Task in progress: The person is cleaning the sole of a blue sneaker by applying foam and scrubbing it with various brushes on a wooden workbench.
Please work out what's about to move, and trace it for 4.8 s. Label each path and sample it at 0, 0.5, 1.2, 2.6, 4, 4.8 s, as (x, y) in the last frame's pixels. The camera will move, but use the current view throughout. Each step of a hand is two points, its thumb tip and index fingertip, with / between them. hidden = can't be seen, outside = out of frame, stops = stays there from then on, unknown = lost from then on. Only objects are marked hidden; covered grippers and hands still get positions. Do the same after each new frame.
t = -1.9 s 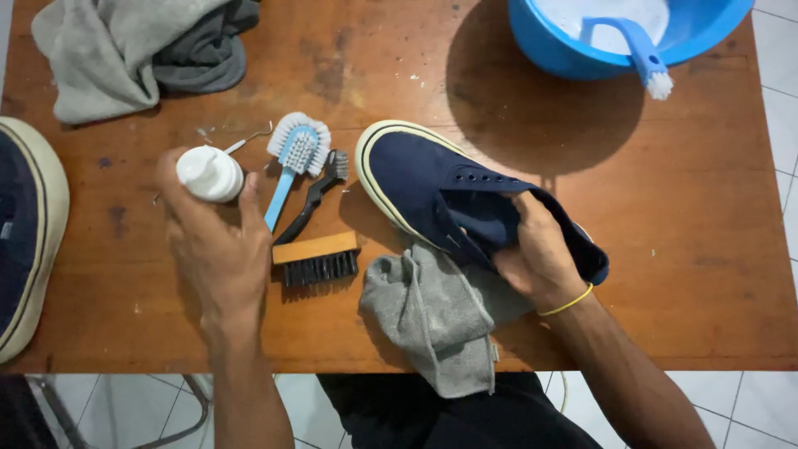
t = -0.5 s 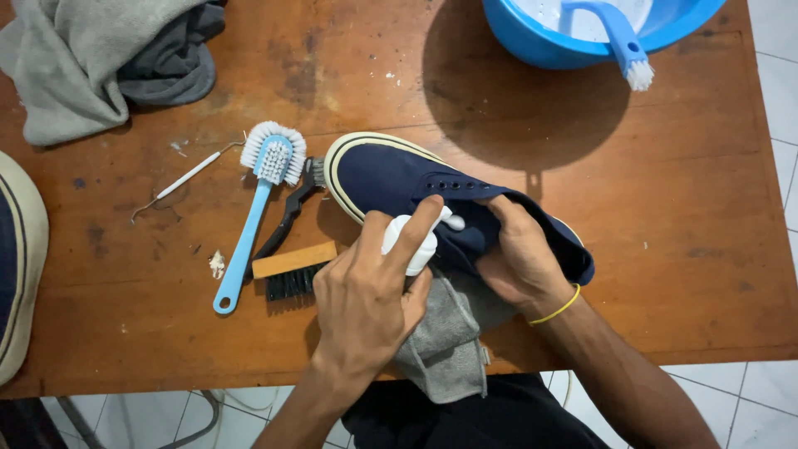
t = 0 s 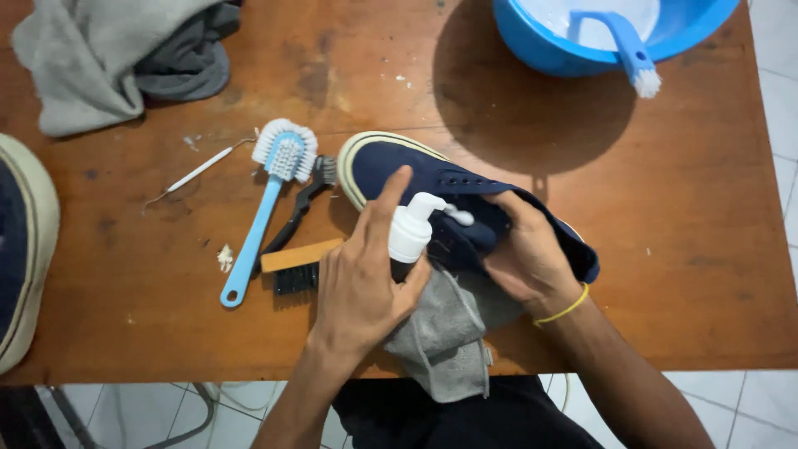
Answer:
foam pump bottle with white top: (407, 243) (154, 182) stops
navy blue sneaker: (464, 215) (458, 214) (482, 221) (484, 213) (464, 163) (471, 173)
wooden brush with black bristles: (297, 263) (297, 263) (297, 263) hidden (498, 201) (468, 174)
left hand: (422, 256)/(404, 169) (154, 160)/(91, 139) (196, 249)/(161, 230) outside (512, 235)/(487, 165) (469, 209)/(471, 155)
right hand: (480, 185)/(454, 176) (558, 230)/(510, 209) (542, 204)/(536, 188) (508, 237)/(506, 216) (509, 198)/(516, 168) (517, 189)/(533, 186)

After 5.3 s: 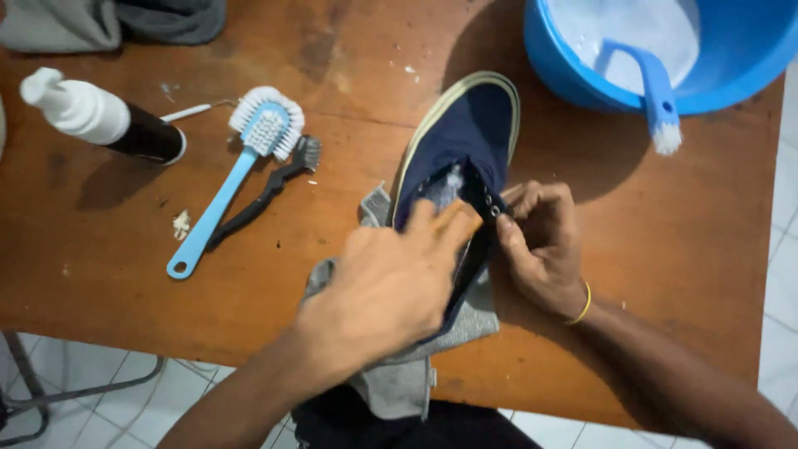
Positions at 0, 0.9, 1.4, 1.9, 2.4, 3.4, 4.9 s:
navy blue sneaker: (455, 193) (450, 209) (413, 181) (414, 159) (404, 155) (411, 163) (413, 148)
wooden brush with black bristles: (459, 224) (376, 195) (312, 181) (348, 151) (348, 160) (347, 152) (424, 167)
left hand: (433, 275)/(469, 222) (412, 223)/(367, 167) (362, 192)/(314, 137) (390, 186)/(341, 137) (392, 194)/(340, 144) (391, 190)/(340, 135) (381, 204)/(462, 177)
right hand: (506, 215)/(524, 217) (458, 296)/(456, 252) (449, 246)/(451, 229) (421, 187)/(439, 164) (404, 154)/(413, 132) (420, 123)/(426, 146) (476, 141)/(433, 143)

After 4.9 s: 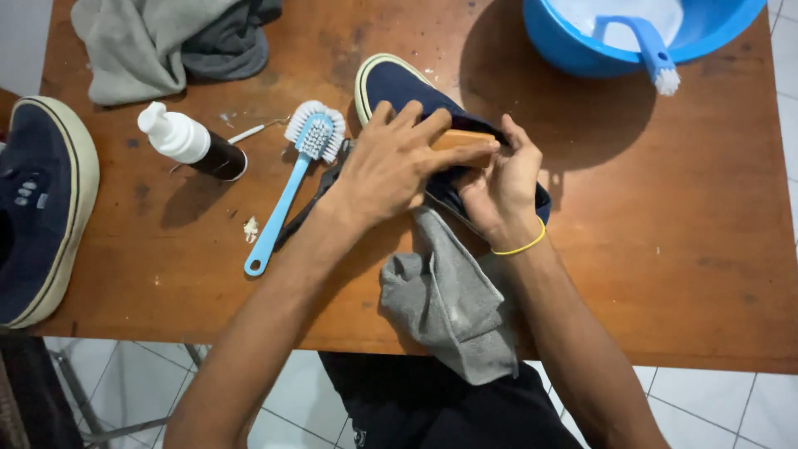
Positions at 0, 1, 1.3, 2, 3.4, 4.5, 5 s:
navy blue sneaker: (446, 131) (451, 125) (449, 142) (447, 128) (448, 133) (453, 157) (472, 155)
wooden brush with black bristles: (459, 145) (457, 148) (463, 133) (451, 165) (442, 162) (397, 149) (457, 143)
left hand: (423, 185)/(495, 145) (439, 167)/(495, 139) (429, 164)/(497, 118) (446, 186)/(476, 160) (424, 180)/(468, 150) (406, 180)/(422, 135) (430, 154)/(460, 122)
right hand: (501, 117)/(464, 123) (520, 113)/(488, 139) (520, 118)/(493, 130) (521, 122)/(483, 151) (523, 112)/(470, 120) (467, 142)/(469, 145) (475, 138)/(469, 139)

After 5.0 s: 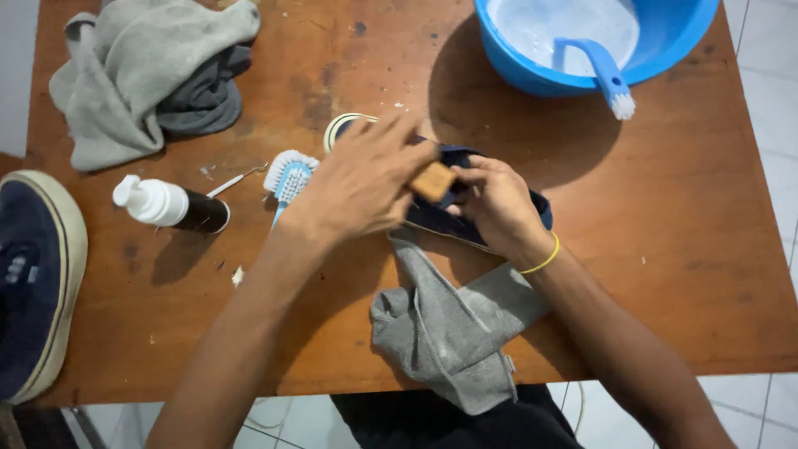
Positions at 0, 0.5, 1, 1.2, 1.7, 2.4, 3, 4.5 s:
navy blue sneaker: (449, 185) (445, 181) (447, 183) (456, 177) (459, 170) (438, 150) (448, 174) (448, 180)
wooden brush with black bristles: (429, 180) (422, 187) (423, 179) (446, 213) (452, 204) (446, 212) (417, 157) (414, 146)
left hand: (404, 193)/(429, 159) (436, 201)/(433, 139) (440, 202)/(432, 135) (456, 232)/(451, 170) (453, 227)/(449, 170) (458, 236)/(459, 186) (432, 172)/(415, 125) (447, 151)/(407, 122)
right hand: (450, 169)/(444, 170) (455, 162)/(450, 169) (457, 157)/(460, 167) (458, 157)/(464, 179) (467, 155)/(465, 165) (466, 158)/(462, 170) (462, 146)/(469, 167) (503, 136)/(448, 151)

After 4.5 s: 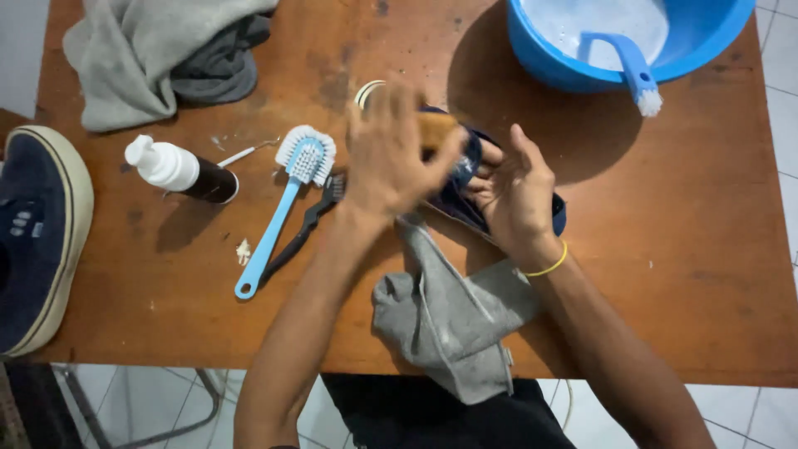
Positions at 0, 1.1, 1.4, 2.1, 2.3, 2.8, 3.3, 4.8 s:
wooden brush with black bristles: (431, 130) (435, 141) (444, 150) (454, 120) (475, 153) (484, 164) (445, 162) (309, 95)
left hand: (465, 138)/(427, 105) (457, 148)/(440, 99) (468, 174)/(447, 105) (487, 117)/(441, 78) (507, 163)/(475, 127) (518, 180)/(483, 136) (474, 184)/(452, 123) (350, 73)/(293, 68)
right hand: (521, 128)/(464, 139) (517, 125)/(469, 146) (513, 125)/(480, 150) (520, 121)/(461, 142) (530, 117)/(479, 120) (523, 125)/(475, 141) (532, 124)/(462, 141) (479, 144)/(491, 162)

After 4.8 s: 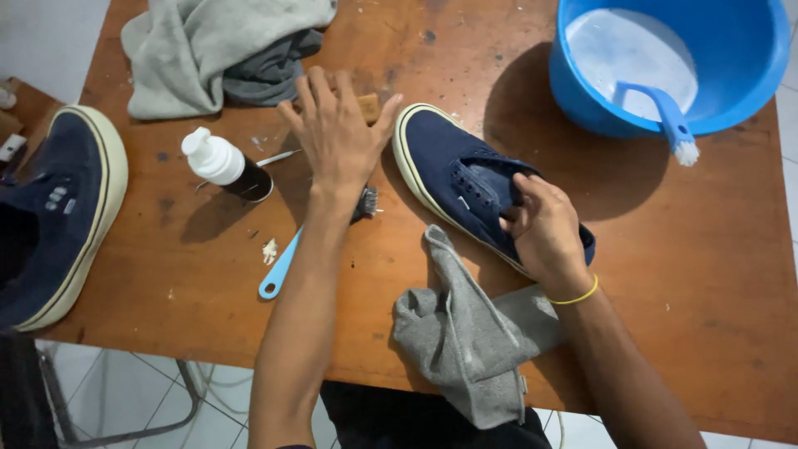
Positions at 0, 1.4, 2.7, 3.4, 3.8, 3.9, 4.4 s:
navy blue sneaker: (484, 187) (483, 186) (498, 197) (492, 202) (462, 170) (463, 156) (459, 163)
wooden brush with black bristles: (362, 110) (363, 129) stops
light grey cloth: (197, 52) hidden (405, 190) (404, 196) (420, 219) (419, 201) (417, 217)
left hand: (400, 94)/(345, 82) (307, 23)/(308, 1) (474, 164)/(487, 159) (467, 162)/(477, 163) (499, 204)/(499, 194) (484, 191)/(484, 178) (499, 218)/(498, 199)
right hand: (515, 174)/(526, 192) (469, 216)/(483, 185) (494, 219)/(498, 218) (491, 220)/(490, 213) (518, 191)/(506, 185) (509, 188)/(495, 179) (515, 183)/(500, 191)

